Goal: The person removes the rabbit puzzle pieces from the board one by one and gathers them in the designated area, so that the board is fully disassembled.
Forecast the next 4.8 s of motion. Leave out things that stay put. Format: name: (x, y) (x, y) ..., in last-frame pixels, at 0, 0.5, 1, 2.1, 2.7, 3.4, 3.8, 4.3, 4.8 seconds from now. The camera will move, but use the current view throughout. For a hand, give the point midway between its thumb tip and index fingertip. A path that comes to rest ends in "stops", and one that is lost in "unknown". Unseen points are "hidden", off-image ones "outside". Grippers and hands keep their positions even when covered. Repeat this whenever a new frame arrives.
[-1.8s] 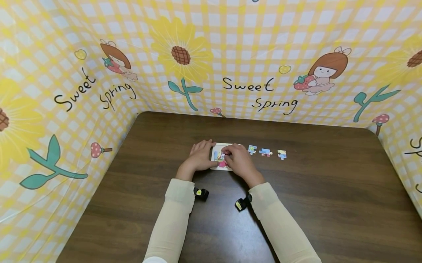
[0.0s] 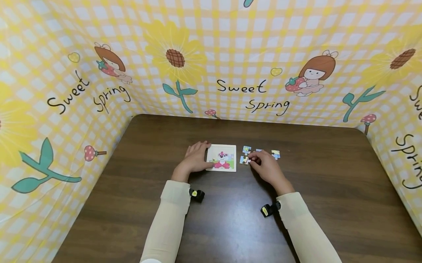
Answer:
right hand: (241, 159) (242, 159) (241, 159) (217, 155) stops

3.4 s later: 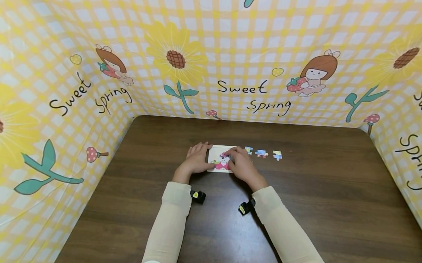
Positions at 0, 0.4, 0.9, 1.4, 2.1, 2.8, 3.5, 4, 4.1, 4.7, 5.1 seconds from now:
rabbit face puzzle piece: (224, 158) (224, 157) (224, 156) (224, 156) (225, 156) (230, 157) (260, 161) stops
right hand: (220, 157) (220, 157) (220, 156) (220, 155) (220, 155) (226, 155) (255, 159) (256, 160) (256, 160) (251, 157) (243, 157)

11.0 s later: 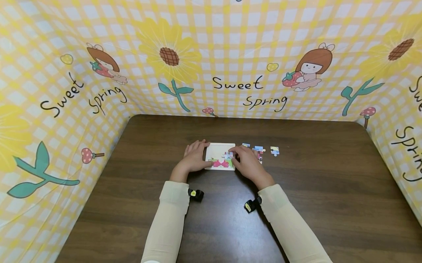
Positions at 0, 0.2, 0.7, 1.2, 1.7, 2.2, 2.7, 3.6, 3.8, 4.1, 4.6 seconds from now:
pale blue and white puzzle piece: (229, 155) (229, 155) (229, 155) (229, 155) (229, 155) (230, 155) (229, 155) (229, 154) (236, 153) (256, 155) (271, 159)
right hand: (223, 154) (223, 154) (223, 155) (223, 154) (223, 154) (225, 154) (225, 154) (225, 154) (232, 153) (252, 155) (267, 159)

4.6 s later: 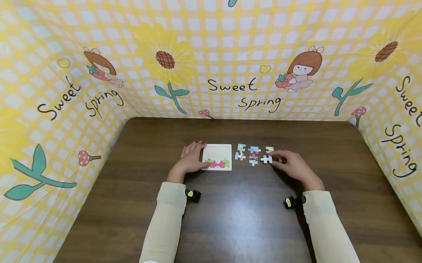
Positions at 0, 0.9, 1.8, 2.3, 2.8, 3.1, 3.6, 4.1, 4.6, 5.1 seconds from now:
right hand: (262, 158) (263, 160) (246, 156) (219, 159) (207, 159) stops

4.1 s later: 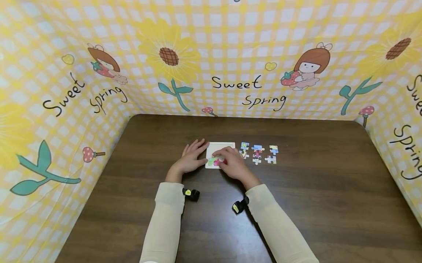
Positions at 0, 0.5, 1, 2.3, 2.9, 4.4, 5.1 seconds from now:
green corner puzzle piece: (212, 162) (212, 162) (212, 162) (212, 162) (215, 161) (241, 167) (239, 167)
right hand: (209, 158) (207, 157) (207, 157) (208, 158) (212, 158) (236, 164) (230, 161)

